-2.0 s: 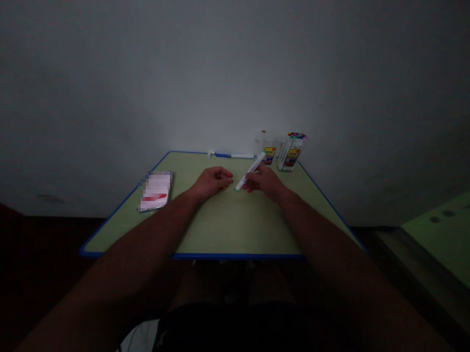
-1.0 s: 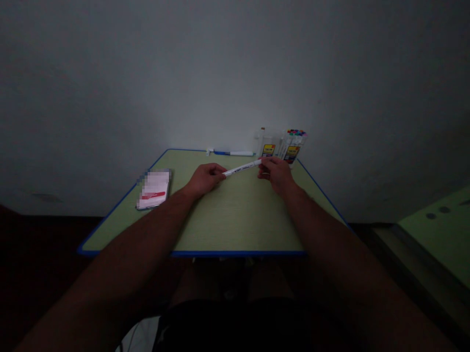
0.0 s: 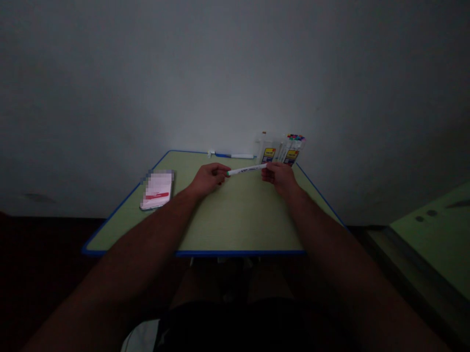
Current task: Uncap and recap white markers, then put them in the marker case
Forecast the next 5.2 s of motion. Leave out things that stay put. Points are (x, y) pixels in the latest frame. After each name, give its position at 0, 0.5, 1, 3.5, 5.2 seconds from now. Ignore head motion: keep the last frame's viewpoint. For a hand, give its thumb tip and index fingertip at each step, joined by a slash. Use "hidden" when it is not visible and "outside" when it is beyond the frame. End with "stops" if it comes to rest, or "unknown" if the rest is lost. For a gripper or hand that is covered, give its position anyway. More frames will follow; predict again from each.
left hand: (225, 178)/(230, 171) (230, 178)/(231, 172) (227, 178)/(229, 176) (229, 187)/(227, 177) (229, 187)/(227, 177)

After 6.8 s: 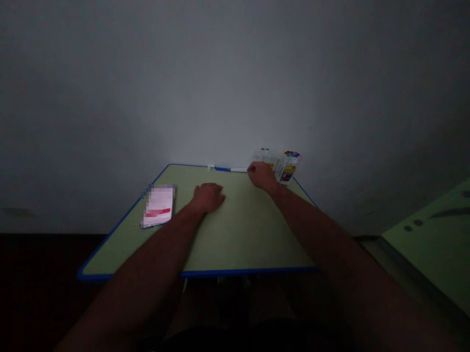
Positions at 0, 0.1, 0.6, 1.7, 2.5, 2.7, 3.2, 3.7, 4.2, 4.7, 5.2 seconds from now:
white marker with light blue ends: (239, 170) (239, 170) (241, 170) (246, 188) (251, 193) stops
white marker cap with light blue top: hidden hidden hidden hidden hidden (215, 170) (212, 170) (210, 171) (214, 179) (219, 188) (225, 198)
left hand: (224, 196)/(222, 189) (222, 195)/(220, 189) (222, 195)/(219, 189) (222, 195)/(218, 189) (219, 193)/(215, 188) (220, 191)/(215, 188) (218, 179)/(213, 171) (217, 177)/(213, 175) (218, 188)/(217, 188) (221, 201)/(219, 201) (223, 201)/(224, 198)
right hand: (251, 171)/(248, 171) (247, 179)/(242, 177) (237, 177)/(238, 174) (245, 186)/(243, 189) (247, 188)/(250, 189) (246, 189)/(249, 189) (249, 188)/(249, 189) (249, 188)/(248, 189) (248, 189)/(248, 189) (248, 190)/(245, 187) (248, 190)/(244, 186)

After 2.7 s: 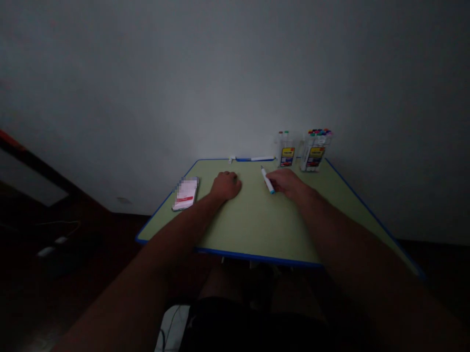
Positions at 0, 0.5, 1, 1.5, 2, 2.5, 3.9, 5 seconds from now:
white marker cap with light blue top: (234, 160) (232, 161) (230, 162) (233, 169) (236, 177) (241, 187) (240, 178) (241, 178)
left hand: (239, 181)/(236, 178) (239, 170)/(234, 162) (238, 167)/(235, 165) (237, 178)/(238, 178) (238, 190)/(238, 190) (241, 190)/(242, 187) (243, 182)/(241, 177) (247, 179)/(245, 177)

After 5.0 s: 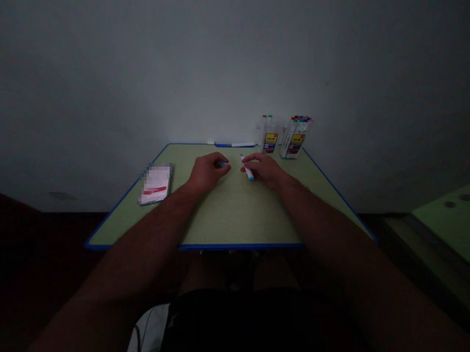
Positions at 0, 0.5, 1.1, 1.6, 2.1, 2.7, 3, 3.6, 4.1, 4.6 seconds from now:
left hand: (230, 166)/(228, 164) (229, 165)/(227, 163) (228, 165)/(226, 163) (228, 164)/(226, 162) (224, 161)/(222, 159) (217, 160)/(219, 158) (219, 162)/(222, 159) (224, 164)/(225, 162) (228, 168)/(227, 166) (230, 172)/(227, 170)

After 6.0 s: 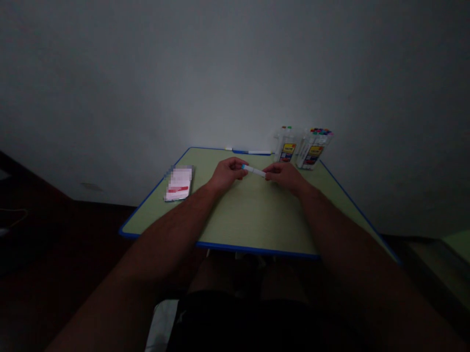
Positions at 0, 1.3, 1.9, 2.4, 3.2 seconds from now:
white marker with light blue ends: (256, 171) (257, 166) (255, 169) (278, 163) (316, 133)
white marker cap with light blue top: (245, 167) (236, 164) (242, 165) (268, 180) (295, 144)
left hand: (248, 173)/(247, 165) (239, 166)/(238, 167) (246, 172)/(244, 165) (242, 181)/(242, 173) (244, 182)/(244, 175)
right hand: (265, 177)/(262, 173) (266, 170)/(266, 165) (262, 175)/(263, 172) (273, 165)/(280, 151) (315, 130)/(337, 119)

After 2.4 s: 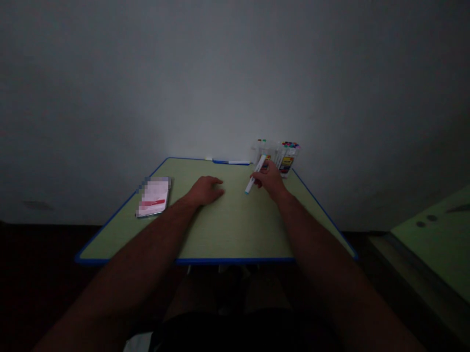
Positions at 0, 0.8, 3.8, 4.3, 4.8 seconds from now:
white marker with light blue ends: (256, 173) (286, 147) (269, 144) stops
white marker cap with light blue top: (248, 190) (270, 155) hidden hidden hidden
right hand: (251, 175)/(257, 162) (285, 143)/(302, 135) (270, 143)/(267, 139) stops

